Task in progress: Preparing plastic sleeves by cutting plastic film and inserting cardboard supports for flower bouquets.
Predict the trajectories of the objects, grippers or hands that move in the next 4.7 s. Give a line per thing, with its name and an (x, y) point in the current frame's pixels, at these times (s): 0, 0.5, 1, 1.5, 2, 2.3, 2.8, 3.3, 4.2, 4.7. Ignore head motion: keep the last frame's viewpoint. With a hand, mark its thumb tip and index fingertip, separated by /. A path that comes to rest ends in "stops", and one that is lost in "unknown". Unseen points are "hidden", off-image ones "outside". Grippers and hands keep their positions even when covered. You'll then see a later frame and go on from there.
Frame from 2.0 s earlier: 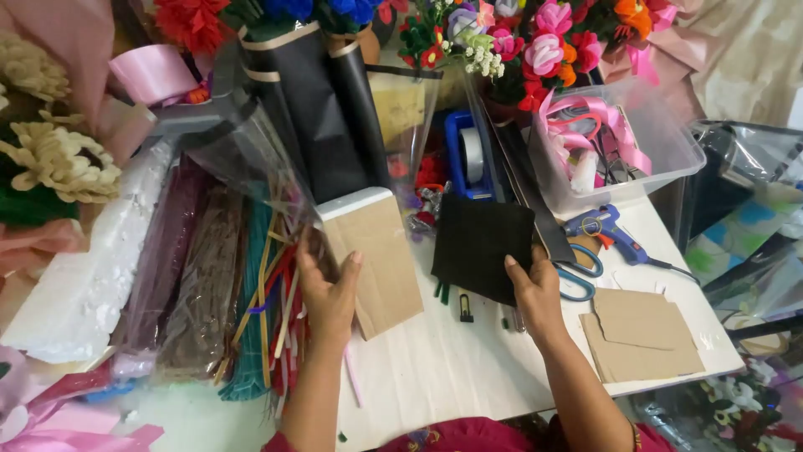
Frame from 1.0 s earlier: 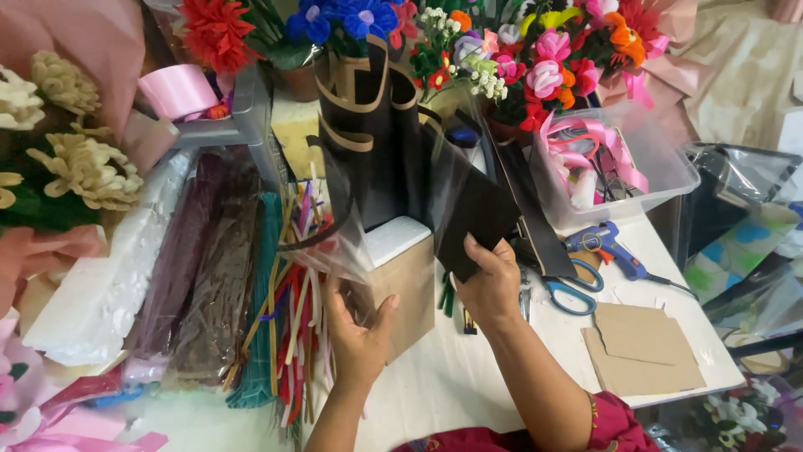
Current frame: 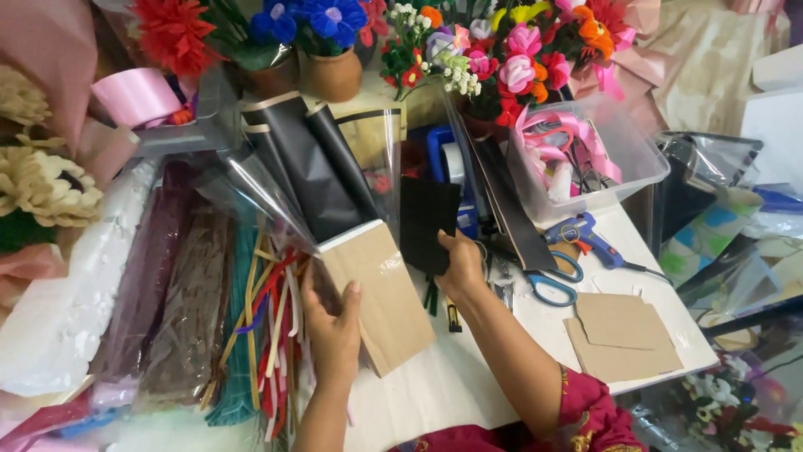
cardboard bouquet base with black and clear wrap: (350, 236) (350, 233) (353, 232) (314, 204) stops
black wrapping sheet with gold edge: (512, 207) (512, 207) (503, 196) (469, 200) (405, 291) (404, 295) (367, 289) (357, 274) (424, 388) (409, 330)
black wrapping sheet with gold edge: hidden hidden hidden (505, 209) (505, 209) (499, 200) (462, 213) (413, 309) (359, 314) (372, 320)
left hand: (356, 285)/(317, 262) (356, 274)/(322, 260) (360, 289)/(320, 266) (381, 305)/(371, 269) (383, 315)/(367, 278) (379, 323)/(351, 270) (357, 323)/(357, 298) (372, 344)/(374, 320) (359, 336)/(372, 342) (350, 332)/(338, 375)
right hand: (438, 233)/(449, 226) (430, 243)/(451, 214) (512, 259)/(515, 224) (473, 295)/(452, 271) (429, 390)/(405, 335) (508, 236)/(529, 189) (431, 314)/(422, 297) (414, 404)/(367, 391) (417, 286)/(407, 266) (418, 296)/(414, 275)

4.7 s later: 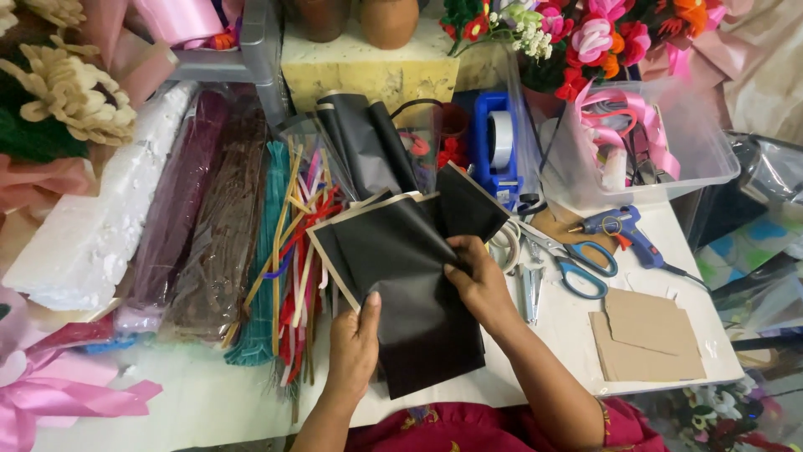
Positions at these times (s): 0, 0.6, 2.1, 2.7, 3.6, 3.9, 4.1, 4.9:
black wrapping sheet with gold edge: (438, 302) (428, 233) (425, 264) (424, 270) (464, 345) (486, 195) (398, 314) (441, 330)
black wrapping sheet with gold edge: (401, 286) (257, 291) (538, 118) (550, 148) (552, 198) stops
left hand: (376, 296)/(359, 336) (328, 351)/(318, 351) (416, 304)/(414, 292) (400, 310)/(393, 265) (412, 379)/(432, 328) (395, 333)/(385, 299) (351, 318)/(396, 294) (389, 329)/(427, 321)
right hand: (449, 269)/(447, 247) (460, 205)/(475, 170) (533, 145)/(550, 131) (576, 167)/(583, 166) (505, 262)/(487, 283) (557, 203)/(531, 186) (573, 381)/(427, 344) (481, 313)/(488, 333)

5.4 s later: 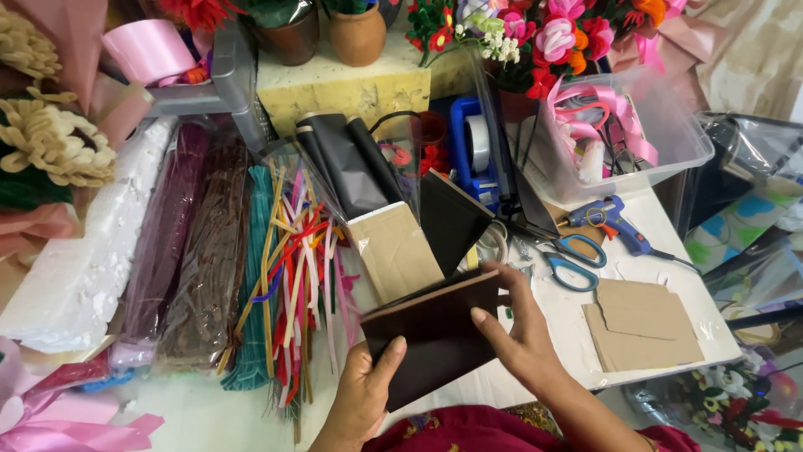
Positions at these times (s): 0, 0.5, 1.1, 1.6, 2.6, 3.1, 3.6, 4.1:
black wrapping sheet with gold edge: (433, 336) (440, 333) (442, 341) (442, 347) (424, 301) (424, 303) (396, 284) (385, 293)
left hand: (404, 340)/(417, 352) (396, 342)/(366, 287) (418, 334)/(401, 358) (416, 328)/(391, 359) (380, 307)/(374, 339) (384, 307)/(399, 302) (354, 293)/(348, 324) (348, 302)/(355, 322)
right hand: (479, 308)/(486, 268) (475, 308)/(469, 312) (453, 310)/(481, 318) (447, 304)/(458, 301) (460, 296)/(456, 298) (461, 292)/(458, 296) (429, 269)/(443, 274) (398, 324)/(401, 272)

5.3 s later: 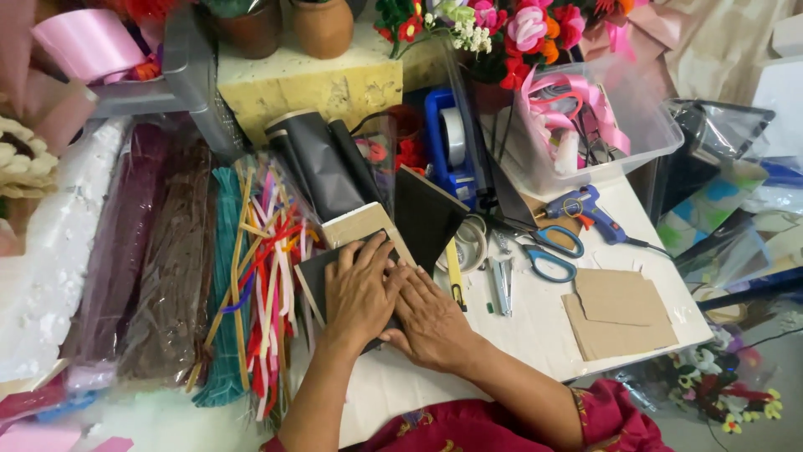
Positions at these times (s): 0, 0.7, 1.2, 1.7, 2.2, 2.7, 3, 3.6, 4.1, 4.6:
yellow utility knife: (454, 270) (454, 270) (454, 260) (486, 316) (475, 365) (461, 359) (461, 357) (454, 351) (452, 346) (450, 339)
left hand: (407, 269)/(390, 245) (401, 277)/(389, 245) (412, 287)/(389, 243) (399, 278)/(388, 239) (402, 280)/(388, 239) (404, 281)/(387, 240) stops
right hand: (378, 335)/(381, 280) (458, 289)/(468, 252) (464, 296)/(473, 249) (529, 339)/(508, 315) (502, 398)/(494, 377) (488, 388)/(483, 374) (486, 385)/(482, 362) (489, 383)/(474, 349) (485, 375)/(472, 342) (479, 365)/(465, 331)

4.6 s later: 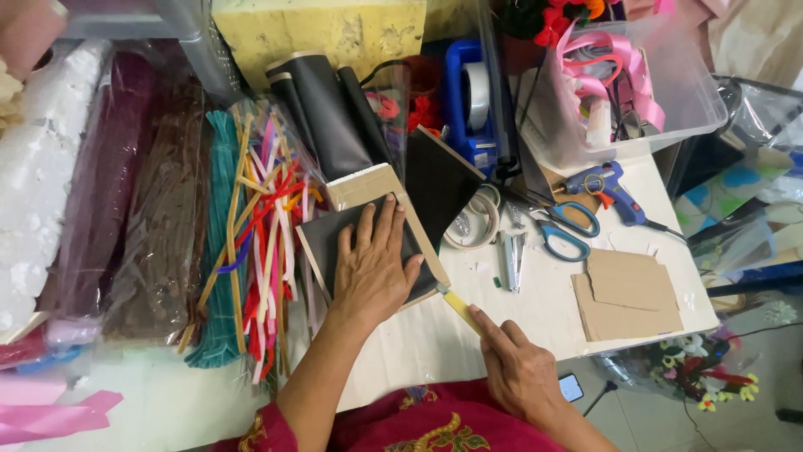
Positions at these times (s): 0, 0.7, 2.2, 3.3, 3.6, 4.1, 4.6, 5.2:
small folded black paper: (440, 181) (440, 181) (440, 181) (441, 182) (453, 184) (435, 215) (457, 198) (487, 216)
black wrapping sheet with gold edge: (366, 257) (365, 259) (370, 259) (390, 288) (393, 293) (405, 293) (386, 275) (363, 253)
yellow utility knife: (465, 315) (460, 298) (526, 236) (510, 210) stops
left hand: (419, 256)/(400, 205) (419, 254)/(399, 205) (397, 236)/(393, 200) (394, 247)/(375, 223) (378, 250)/(368, 235) (408, 230)/(412, 214) (355, 224)/(412, 202) (330, 253)/(335, 230)
right hand: (487, 341)/(476, 306) (485, 326)/(475, 292) (531, 273)/(531, 237) (454, 223)/(455, 189) (475, 210)/(470, 181) (440, 244)/(436, 216) (489, 230)/(482, 225) (516, 220)/(506, 207)

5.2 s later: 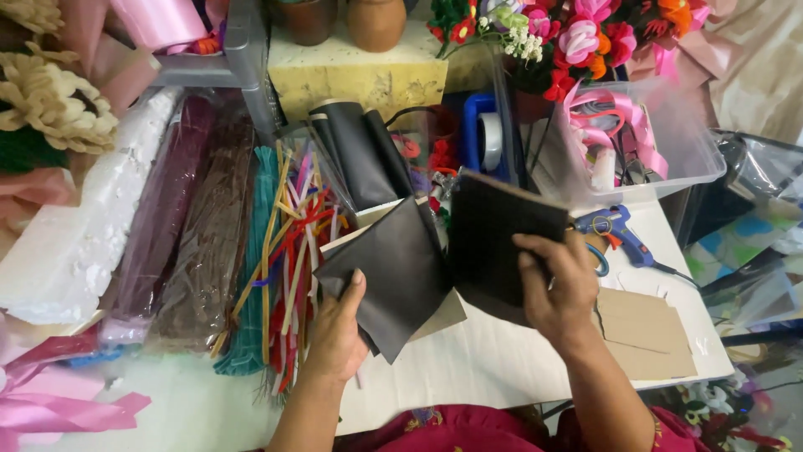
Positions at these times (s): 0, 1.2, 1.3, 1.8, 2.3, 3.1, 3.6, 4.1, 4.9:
small folded black paper: (502, 247) (427, 297) (430, 295) (420, 299) (401, 263) (436, 295) (458, 277) (444, 310) (444, 301)
black wrapping sheet with gold edge: (386, 276) (371, 259) (373, 258) (375, 254) (370, 269) (363, 293) (388, 299) (409, 250) (409, 250)
left hand: (358, 274)/(361, 255) (364, 281)/(389, 263) (368, 285)/(401, 270) (389, 295)/(396, 275) (429, 335)/(438, 318) (380, 297)/(395, 313) (377, 284)/(375, 309) (387, 287)/(343, 257) (383, 300)/(400, 287)
right hand: (528, 252)/(519, 240) (458, 262)/(464, 217) (460, 261)/(467, 214) (457, 266)/(443, 236) (420, 320)/(409, 285) (467, 246)/(458, 232) (494, 253)/(480, 239) (478, 279)/(463, 267) (491, 277)/(478, 257)

